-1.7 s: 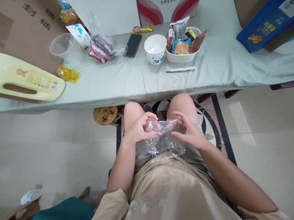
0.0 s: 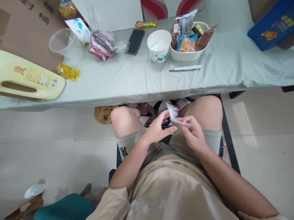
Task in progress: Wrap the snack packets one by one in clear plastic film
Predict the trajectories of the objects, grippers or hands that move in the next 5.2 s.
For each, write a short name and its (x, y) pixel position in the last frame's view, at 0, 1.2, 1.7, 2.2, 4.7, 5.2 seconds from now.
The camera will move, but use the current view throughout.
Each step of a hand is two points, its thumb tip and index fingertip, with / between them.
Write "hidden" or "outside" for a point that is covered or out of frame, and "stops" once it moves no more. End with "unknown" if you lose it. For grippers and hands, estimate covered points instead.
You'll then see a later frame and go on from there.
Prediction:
clear plastic film: (174, 116) (162, 31) (158, 46) hidden hidden hidden
clear plastic film: (108, 41) (108, 41) (108, 41) (108, 39) (151, 91) (151, 91)
dark brown snack packets: (105, 40) (105, 40) (105, 40) (107, 43) (148, 91) (148, 91)
left hand: (176, 128)/(173, 115) (160, 86)/(160, 90) (157, 87)/(158, 92) (157, 90)/(156, 95) (147, 81)/(149, 81) (147, 81)/(149, 82)
right hand: (180, 123)/(181, 125) (164, 37)/(163, 27) (151, 38)/(156, 43) (107, 59)/(110, 44) unknown

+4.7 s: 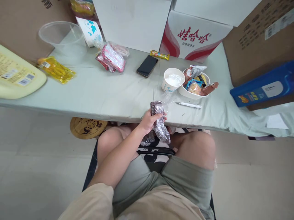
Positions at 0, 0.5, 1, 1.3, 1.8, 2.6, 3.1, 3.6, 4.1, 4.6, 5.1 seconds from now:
clear plastic film: (160, 119) (161, 120) (159, 118) (161, 117) (170, 114) (169, 116) (165, 119) (171, 129) (164, 121) (158, 116) (155, 114)
dark brown snack packets: (159, 121) (160, 121) (160, 119) (163, 117) (175, 112) (175, 121) (171, 125) (175, 132) (169, 124) (163, 118) (159, 116)
white utility knife: (189, 105) (189, 105) (189, 105) (189, 105) (189, 105) (189, 105) (189, 105) (189, 105) (189, 105) (186, 105) (173, 117)
left hand: (166, 115)/(163, 112) (165, 115)/(163, 113) (162, 111)/(164, 109) (164, 111)/(165, 108) (177, 117)/(176, 114) (181, 129)/(170, 114) (178, 136)/(171, 123) (178, 138)/(173, 124) (173, 130)/(169, 119) (169, 126)/(163, 112) (167, 122)/(156, 110)

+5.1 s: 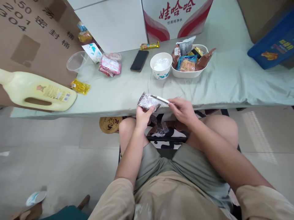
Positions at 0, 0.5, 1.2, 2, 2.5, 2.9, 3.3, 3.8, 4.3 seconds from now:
clear plastic film: (148, 102) (141, 99) (158, 92) (149, 104) (161, 112) (160, 118) (156, 114) (138, 113) (141, 105)
dark brown snack packets: (148, 103) (141, 100) (164, 96) (150, 105) (163, 108) (168, 106) (174, 107) (168, 112) (175, 106)
white utility knife: (164, 101) (175, 92) (175, 86) stops
left hand: (155, 105)/(147, 98) (144, 99)/(134, 94) (139, 99)/(150, 98) (143, 98)/(150, 97) (159, 110)/(160, 99) (152, 109)/(158, 104) (139, 105)/(146, 100) (123, 104)/(123, 97) (126, 104)/(128, 99)
right hand: (168, 102)/(164, 102) (176, 96)/(174, 91) (165, 102)/(171, 96) (156, 126)/(160, 130) (161, 110)/(167, 96) (170, 99)/(167, 103) (174, 103)/(168, 100) (169, 109)/(157, 105) (171, 106)/(169, 105)

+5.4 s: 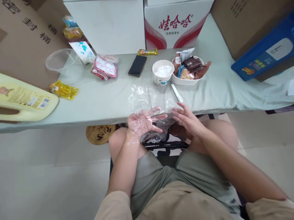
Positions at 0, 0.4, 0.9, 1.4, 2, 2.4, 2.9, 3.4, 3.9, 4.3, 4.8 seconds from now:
clear plastic film: (148, 115) (167, 123) (171, 120) (169, 122) (167, 118) (169, 119) (172, 120) (168, 110) (169, 117) (172, 136) (172, 133)
left hand: (141, 114)/(146, 119) (140, 108)/(146, 104) (143, 110)/(134, 102) (133, 118)/(128, 111) (140, 113)/(132, 105) (147, 113)/(141, 109) (143, 115)/(135, 103) (141, 116)/(140, 113) (146, 104)/(142, 109) (156, 116)/(151, 118) (163, 121)/(167, 118)
right hand: (176, 115)/(177, 104) (186, 110)/(188, 102) (200, 105)/(202, 96) (199, 109)/(198, 104) (187, 115)/(194, 98) (184, 118)/(189, 100) (197, 109)/(200, 101) (197, 111)/(196, 110) (186, 116)/(190, 105) (186, 117)/(187, 108) (172, 125)/(173, 124)

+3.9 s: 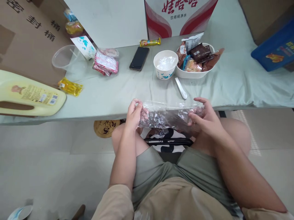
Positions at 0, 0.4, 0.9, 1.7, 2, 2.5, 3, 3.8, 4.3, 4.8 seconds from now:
clear plastic film: (169, 115) (171, 135) (172, 131) (175, 130) (164, 124) (168, 123) (168, 121) (164, 117) (165, 120) (168, 121)
left hand: (144, 100)/(141, 105) (155, 113)/(151, 115) (161, 119)/(167, 115) (156, 121)/(158, 121) (160, 118)/(149, 104) (162, 117)/(150, 106) (162, 116)/(160, 113) (156, 116)/(147, 107) (158, 118)/(157, 114) (169, 123)/(169, 118)
right hand: (187, 113)/(193, 101) (187, 115)/(189, 104) (172, 123)/(174, 122) (192, 106)/(182, 102) (173, 122)/(175, 109) (178, 118)/(179, 106) (177, 118)/(177, 116) (173, 124)/(172, 111) (171, 124)/(168, 123) (170, 124)/(172, 116)

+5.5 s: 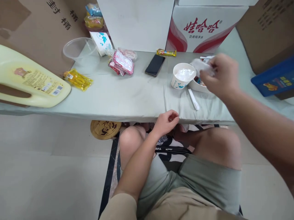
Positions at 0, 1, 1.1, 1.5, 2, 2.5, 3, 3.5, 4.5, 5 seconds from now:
clear plastic film: (201, 66) (179, 74) stops
white utility knife: (193, 99) (193, 99) (193, 99) (193, 99) (193, 99) (193, 99) (193, 99) (193, 99) (196, 96) (191, 106)
pink and white snack packet: (124, 62) (124, 62) (124, 62) (124, 62) (124, 62) (124, 62) (126, 63) (161, 94) (174, 101) (176, 101)
left hand: (178, 118)/(178, 118) (177, 120)/(177, 120) (177, 120)/(178, 120) (177, 119)/(177, 120) (177, 119)/(176, 119) (154, 107)/(149, 106) (130, 67)/(129, 63) (160, 95)/(154, 95) (167, 103)/(168, 91) (157, 96)/(159, 94)

